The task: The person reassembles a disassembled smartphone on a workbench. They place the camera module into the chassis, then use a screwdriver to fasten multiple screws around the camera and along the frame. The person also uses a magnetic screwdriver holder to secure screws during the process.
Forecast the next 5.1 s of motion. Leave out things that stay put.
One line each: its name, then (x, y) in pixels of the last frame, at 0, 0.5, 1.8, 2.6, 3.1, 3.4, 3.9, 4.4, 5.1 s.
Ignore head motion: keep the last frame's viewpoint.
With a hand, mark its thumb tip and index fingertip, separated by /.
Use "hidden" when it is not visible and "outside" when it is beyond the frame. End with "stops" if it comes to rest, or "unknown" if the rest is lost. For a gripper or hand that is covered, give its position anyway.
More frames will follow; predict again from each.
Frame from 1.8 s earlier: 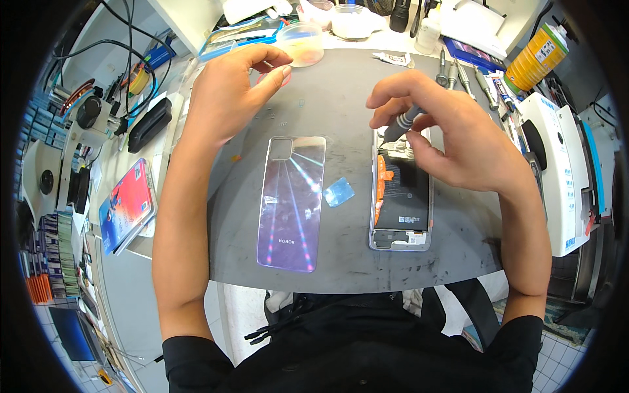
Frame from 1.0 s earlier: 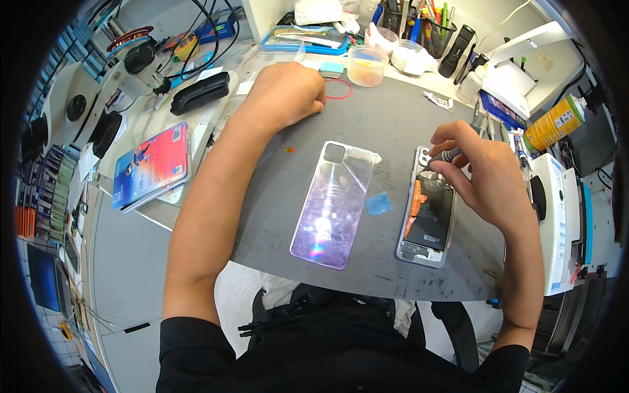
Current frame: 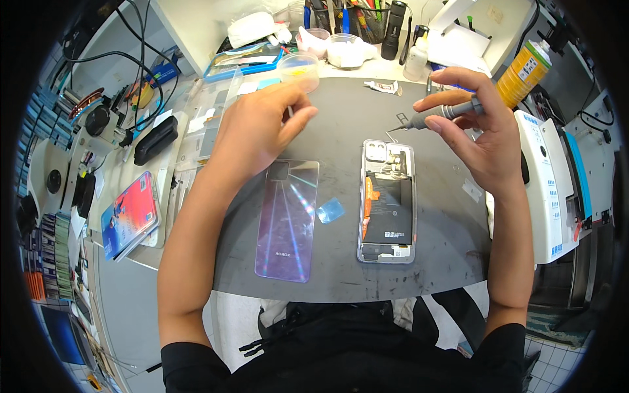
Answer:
gray precision screwdriver: (439, 115) (423, 134) (418, 121) (409, 116) (404, 117) (416, 111) (444, 123) (430, 137) (431, 139)
tiny screw: hidden (366, 149) (387, 142) hidden hidden hidden hidden hidden hidden
left hand: (308, 111)/(299, 112) (358, 154)/(354, 145) (307, 100)/(298, 97) (255, 118)/(261, 109) (255, 123)/(253, 123) (259, 116)/(256, 116) (316, 115)/(308, 110) (360, 153)/(354, 146) (360, 156)/(354, 148)
right hand: (430, 119)/(431, 78) (411, 147)/(414, 89) (412, 127)/(403, 89) (409, 131)/(405, 99) (392, 121)/(398, 102) (400, 117)/(400, 89) (422, 127)/(431, 82) (410, 148)/(418, 96) (412, 150)/(419, 105)

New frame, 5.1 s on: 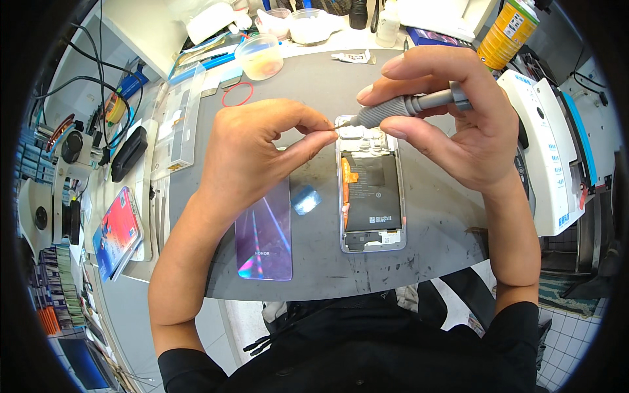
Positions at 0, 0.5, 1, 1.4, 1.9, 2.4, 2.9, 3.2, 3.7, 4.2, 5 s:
gray precision screwdriver: (405, 106) (397, 111) (415, 90) (399, 91) (405, 92) (398, 88) (423, 75) (444, 79) (437, 85) (431, 90) (422, 91)
tiny screw: (334, 129) (334, 131) (384, 118) hidden hidden hidden hidden hidden hidden hidden hidden
tiny screw: hidden hidden hidden hidden hidden hidden hidden hidden (332, 113) (338, 112) (393, 120)
left hand: (329, 136)/(322, 128) (328, 137)/(320, 124) (270, 98)/(273, 85) (240, 98)/(242, 83) (215, 125)/(217, 120) (216, 135)/(214, 132) (221, 97)/(210, 98) (317, 103)/(313, 101) (323, 119)/(322, 114) (323, 124)/(323, 114) (267, 92)/(271, 76)
right hand: (385, 122)/(383, 65) (380, 124)/(376, 67) (406, 95)/(394, 59) (395, 104)/(376, 69) (390, 104)/(392, 73) (378, 95)/(387, 61) (400, 79)/(403, 43) (415, 89)/(424, 30) (421, 101)/(435, 22) (414, 108)/(432, 27) (412, 99)/(403, 63)

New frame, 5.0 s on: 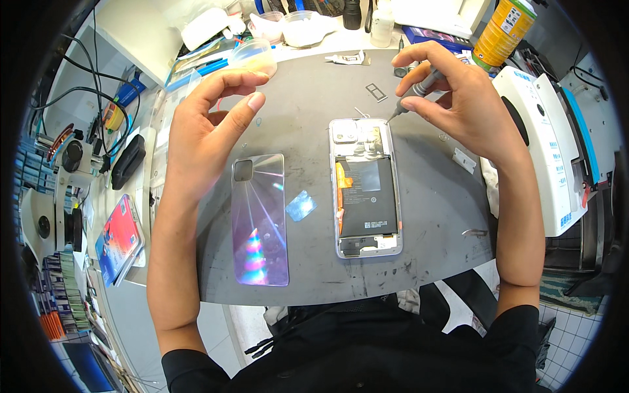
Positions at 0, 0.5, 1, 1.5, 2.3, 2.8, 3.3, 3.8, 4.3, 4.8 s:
gray precision screwdriver: (417, 91) (403, 88) (409, 87) (408, 88) (432, 98) (420, 111) (411, 120) (424, 109) (413, 117) (410, 122)
tiny screw: hidden hidden hidden hidden (339, 136) (342, 147) (341, 148) (389, 144) (386, 153) hidden
left hand: (258, 98)/(262, 82) (225, 109)/(229, 95) (209, 126)/(214, 114) (214, 140)/(213, 136) (330, 141)/(331, 134) (339, 152)/(325, 145) (340, 154)/(323, 146) (269, 113)/(256, 110) (259, 105)/(250, 89) (309, 170)/(302, 147)
right hand: (407, 100)/(396, 64) (401, 94)/(395, 63) (401, 97)/(401, 71) (397, 98)/(386, 66) (405, 120)/(425, 35) (401, 127)/(412, 47) (390, 140)/(399, 58) (414, 119)/(398, 73) (410, 132)/(383, 91) (399, 144)/(399, 100)

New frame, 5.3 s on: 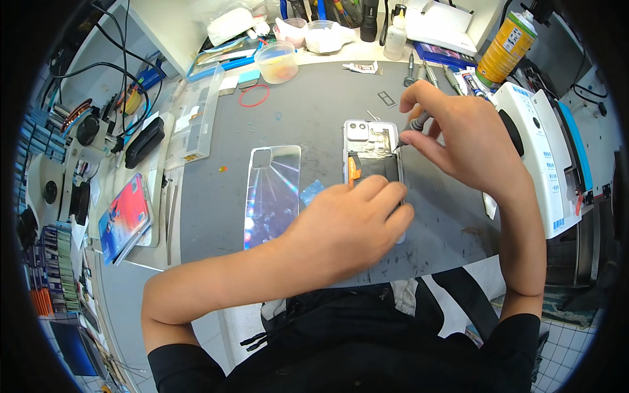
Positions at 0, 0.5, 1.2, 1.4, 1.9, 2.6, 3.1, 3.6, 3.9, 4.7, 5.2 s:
gray precision screwdriver: (416, 125) (412, 112) (431, 93) (434, 96) (436, 96) (420, 128) (413, 134) (411, 136) (409, 136) (427, 164) (411, 175)
opened smartphone chassis: (374, 177) (373, 158) stops
left hand: (373, 241)/(395, 214) (379, 219)/(390, 205) (240, 125)/(244, 116) (245, 130)/(244, 126) (260, 103)/(254, 101) (333, 169)/(327, 164) (340, 167)/(329, 161) (341, 168)/(327, 160) (343, 169)/(328, 161) (328, 152)/(324, 129) (300, 120)/(301, 116)
right hand: (414, 134)/(412, 110) (408, 122)/(402, 95) (415, 101)/(415, 66) (425, 98)/(426, 66) (427, 103)/(430, 59) (400, 152)/(417, 76) (397, 152)/(394, 86) (397, 152)/(394, 86) (395, 154)/(393, 87) (418, 177)/(401, 130) (412, 190)/(389, 161)

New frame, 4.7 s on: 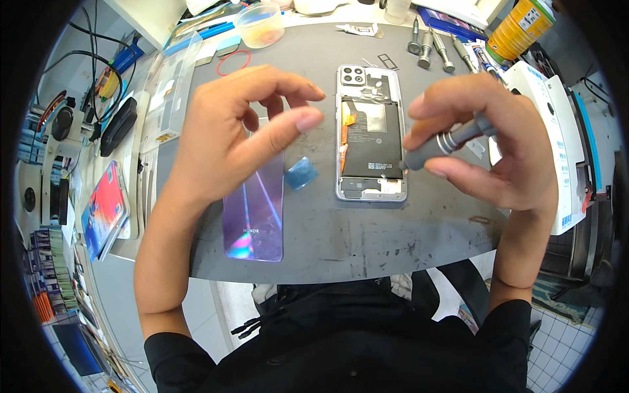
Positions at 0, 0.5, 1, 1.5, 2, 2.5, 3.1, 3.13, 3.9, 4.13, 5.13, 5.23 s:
gray precision screwdriver: (442, 144) (421, 155) (410, 159) (426, 149) (418, 151) (409, 154) (477, 127) (471, 128) (460, 136) (461, 141) (470, 178) (469, 179)
tiny screw: hidden hidden hidden hidden hidden hidden (358, 134) (358, 135) (356, 145) (361, 150) (397, 180) (397, 182)
left hand: (317, 125)/(312, 96) (282, 86)/(284, 82) (241, 62)/(244, 55) (206, 97)/(212, 82) (214, 105)/(211, 101) (250, 69)/(241, 71) (339, 141)/(340, 135) (340, 142)/(340, 135) (339, 146)/(332, 141) (350, 158)/(343, 139) (309, 215)/(328, 194) (311, 214)/(328, 193)
right hand: (429, 158)/(413, 98) (420, 173)/(394, 137) (417, 186)/(402, 139) (414, 168)/(417, 135) (396, 169)/(405, 136) (392, 166)/(388, 128) (457, 135)/(490, 54) (453, 135)/(485, 55) (429, 151)/(462, 67) (430, 153)/(459, 74) (450, 191)/(474, 143) (449, 192)/(472, 143)

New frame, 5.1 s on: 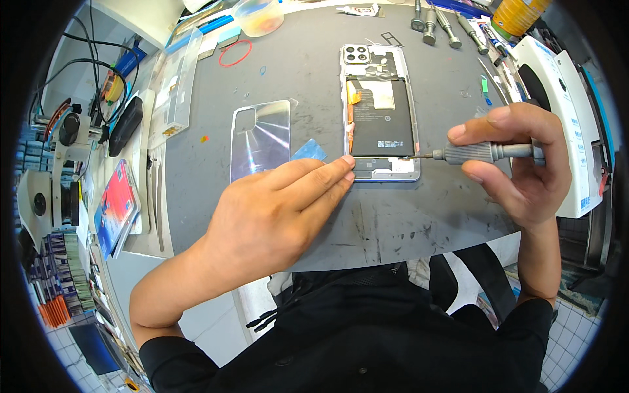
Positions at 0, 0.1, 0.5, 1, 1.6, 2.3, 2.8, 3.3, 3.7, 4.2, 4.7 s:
gray precision screwdriver: (486, 152) (485, 153) (464, 161) (418, 173) (437, 151) (467, 141) (493, 132) (493, 132) (498, 128) (517, 111) (526, 111)
tiny screw: (408, 157) (407, 159) (398, 174) hidden hidden hidden hidden hidden hidden hidden hidden
left hand: (318, 200)/(337, 176) (320, 198)/(337, 176) (327, 197)/(340, 177) (327, 202)/(341, 173) (251, 154)/(285, 124) (233, 91)/(232, 89) (228, 83)/(224, 76) (263, 63)/(268, 55) (272, 53)/(271, 46) (356, 90)/(341, 83) (381, 122)/(381, 116)
right hand: (466, 168)/(487, 112) (464, 170)/(484, 113) (443, 183)/(453, 127) (429, 191)/(391, 154) (427, 176)/(431, 135) (443, 157)/(447, 105) (467, 144)/(477, 90) (473, 140)/(486, 96) (476, 137)/(488, 93) (493, 122)/(508, 55) (500, 132)/(539, 41)

